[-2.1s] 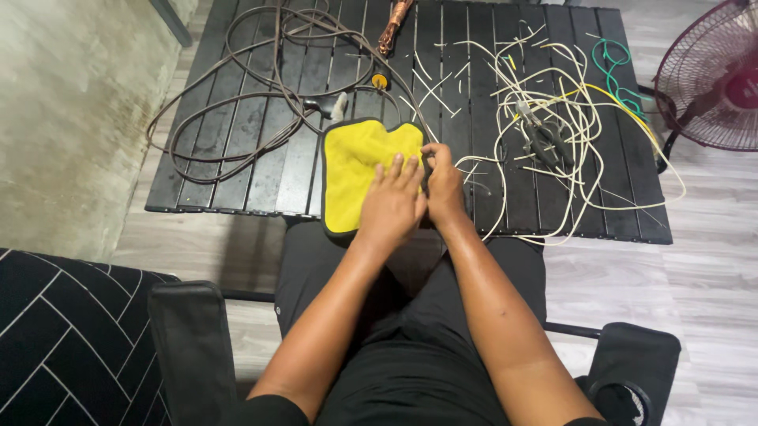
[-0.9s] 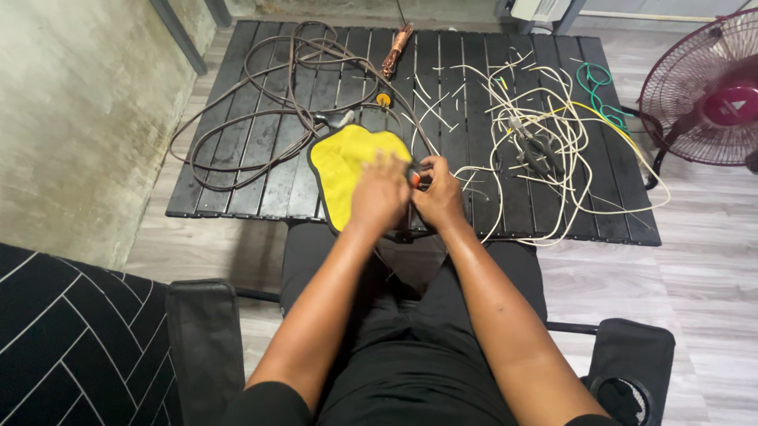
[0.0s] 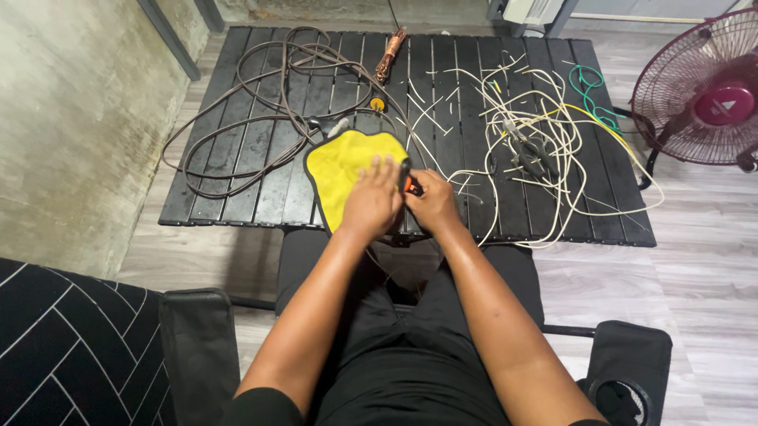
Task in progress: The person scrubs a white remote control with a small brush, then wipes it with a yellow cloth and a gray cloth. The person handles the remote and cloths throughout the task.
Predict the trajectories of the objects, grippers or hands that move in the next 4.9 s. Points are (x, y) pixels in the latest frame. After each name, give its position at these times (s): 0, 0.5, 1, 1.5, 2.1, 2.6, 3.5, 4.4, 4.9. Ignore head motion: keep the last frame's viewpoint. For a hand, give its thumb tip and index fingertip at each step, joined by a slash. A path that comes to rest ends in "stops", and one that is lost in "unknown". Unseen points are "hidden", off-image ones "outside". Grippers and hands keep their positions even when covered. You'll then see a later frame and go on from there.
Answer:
two-sided yellow and gray cloth: (355, 176) (353, 173) (349, 173) (361, 180) (343, 166) (342, 166) (352, 169) (354, 171) (356, 173)
white and orange remote-shaped socket strip: (410, 185) (404, 179) (405, 179) (401, 179) (398, 178) (398, 174) (409, 174) (408, 178) (411, 180)
left hand: (397, 193)/(393, 163) (386, 184)/(384, 160) (389, 187)/(388, 160) (404, 201)/(402, 174) (375, 180)/(366, 153) (369, 172)/(362, 149) (387, 182)/(384, 147) (388, 184)/(388, 161) (392, 186)/(396, 159)
right hand: (401, 192)/(407, 170) (400, 193)/(410, 171) (401, 191)/(409, 170) (409, 192)/(410, 170) (398, 194)/(410, 172) (400, 190)/(413, 169) (411, 178)/(417, 176) (406, 186)/(414, 172) (409, 192)/(416, 165)

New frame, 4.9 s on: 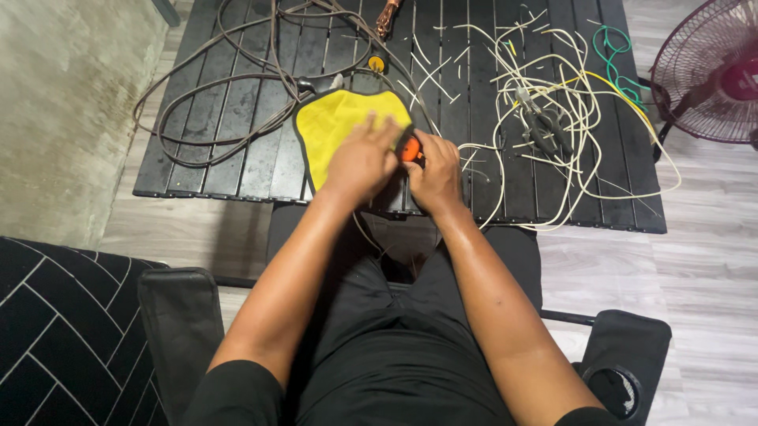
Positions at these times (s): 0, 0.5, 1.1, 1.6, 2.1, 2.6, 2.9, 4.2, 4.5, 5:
left hand: (389, 155)/(395, 124) (400, 165)/(400, 138) (375, 152)/(371, 121) (394, 160)/(389, 131) (404, 172)/(403, 144) (391, 160)/(389, 136) (399, 169)/(400, 143) (405, 147)/(403, 134) (391, 148)/(386, 142) (397, 169)/(399, 136)
right hand: (407, 162)/(417, 132) (414, 162)/(412, 152) (398, 164)/(417, 142) stops

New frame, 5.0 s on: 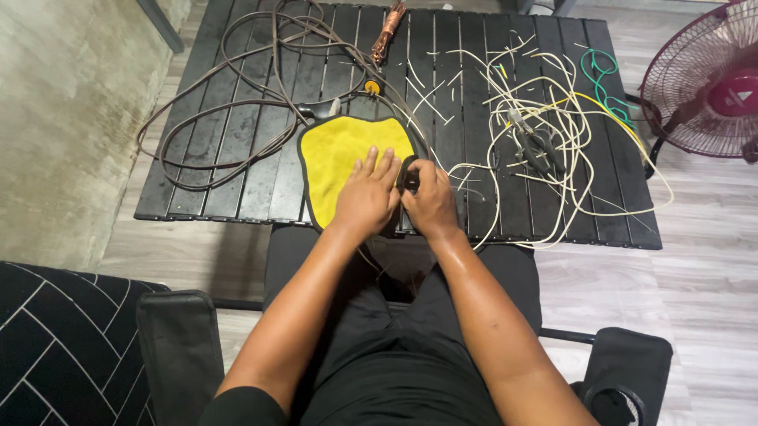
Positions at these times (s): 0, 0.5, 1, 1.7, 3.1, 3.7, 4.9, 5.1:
two-sided yellow and gray cloth: (353, 166) (345, 162) (349, 167) (338, 158) (349, 161) (361, 165) (433, 171) (423, 172)
white and orange remote-shaped socket strip: (398, 174) (395, 173) (393, 174) (392, 174) (400, 178) hidden (381, 177) (380, 177)
left hand: (395, 191)/(396, 160) (375, 180)/(376, 154) (387, 190)/(390, 163) (372, 173)/(368, 146) (384, 179)/(379, 144) (392, 178)/(396, 159) (383, 194)/(376, 162) (380, 192)/(376, 155)
right hand: (400, 186)/(412, 166) (394, 189)/(412, 169) (397, 188)/(413, 167) (390, 191)/(410, 168) (408, 172)/(410, 177) (419, 179)/(417, 165) (406, 188)/(405, 171) (391, 197)/(395, 174)

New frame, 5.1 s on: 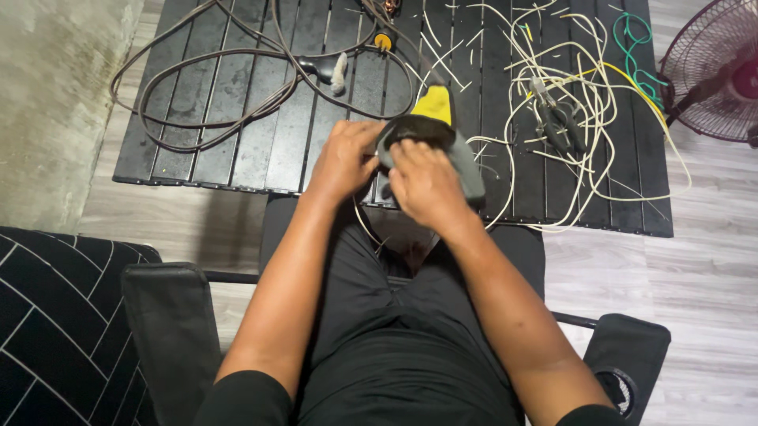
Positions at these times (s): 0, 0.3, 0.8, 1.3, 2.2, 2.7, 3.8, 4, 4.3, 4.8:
two-sided yellow and gray cloth: (432, 144) (423, 137) (419, 127) (432, 130) (448, 128) (433, 126) (430, 128) (425, 130) stops
white and orange remote-shaped socket strip: (384, 146) (382, 146) (380, 146) (377, 146) (392, 145) (383, 147) (387, 152) (385, 156) (377, 163) (370, 146)
left hand: (382, 162)/(381, 120) (373, 147)/(355, 80) (379, 161)/(352, 86) (385, 165)/(352, 89) (393, 159)/(371, 138) (388, 163)/(366, 106) (379, 155)/(378, 148) (385, 159)/(377, 154) (384, 164)/(378, 150) (383, 152)/(372, 135)
right hand: (396, 171)/(400, 144) (377, 168)/(378, 136) (384, 157)/(387, 127) (399, 150)/(413, 122) (430, 148)/(430, 114) (411, 150)/(414, 115) (401, 160)/(407, 128) (405, 159)/(405, 130) (394, 162)/(396, 135) (394, 160)/(399, 131)

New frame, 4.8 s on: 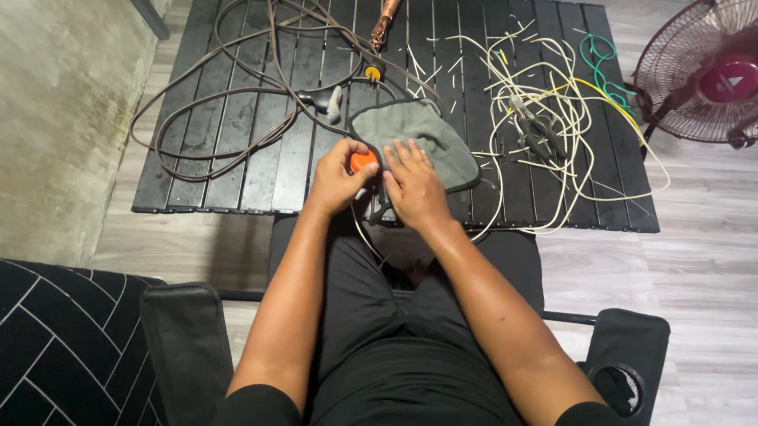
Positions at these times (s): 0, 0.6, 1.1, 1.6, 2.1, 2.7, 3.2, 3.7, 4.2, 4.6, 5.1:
white and orange remote-shaped socket strip: (365, 162) (371, 159) (364, 163) (370, 162) (375, 161) (377, 163) (373, 166) (369, 169) (382, 156) stops
left hand: (377, 167)/(366, 153) (372, 174)/(348, 116) (365, 163)/(353, 115) (371, 167)/(359, 119) (372, 179)/(361, 119) (373, 179)/(363, 120) (376, 168)/(371, 126) (380, 175)/(358, 122) (385, 174)/(373, 153) (385, 170)/(375, 147) (373, 155)/(370, 148)
right hand: (388, 174)/(391, 147) (394, 154)/(405, 127) (375, 166)/(383, 141) (374, 176)/(377, 149) (396, 156)/(403, 129) (392, 155)/(396, 131) (379, 176)/(380, 150) (391, 170)/(388, 141) (405, 157)/(407, 130) (403, 162)/(407, 133) (398, 175)/(399, 144)

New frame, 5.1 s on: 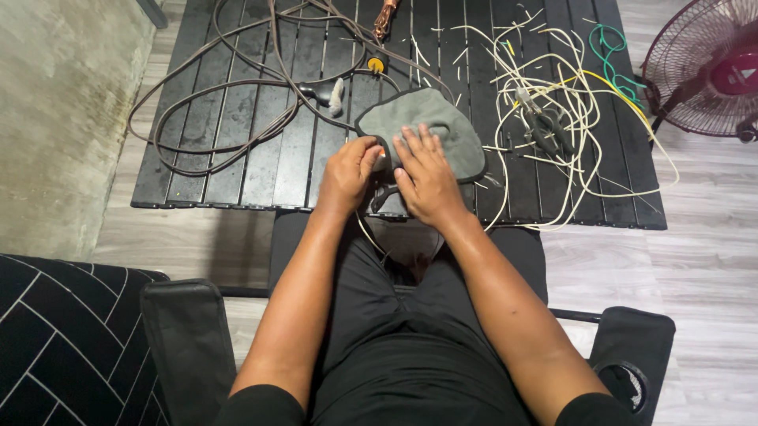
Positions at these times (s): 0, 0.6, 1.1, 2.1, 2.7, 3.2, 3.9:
two-sided yellow and gray cloth: (422, 137) (428, 138) (429, 135) (442, 134) (446, 139) (434, 143) (450, 136)
left hand: (377, 148)/(373, 141) (378, 147)/(375, 147) (382, 172)/(376, 145) (385, 176)/(388, 153) (393, 177)/(388, 156) (391, 177)/(379, 136) (393, 177)/(379, 134)
right hand: (402, 168)/(403, 136) (398, 163)/(413, 128) (401, 163)/(404, 138) (406, 159)/(421, 130) (415, 160)/(430, 134) (403, 169)/(410, 142) (421, 155)/(431, 129)

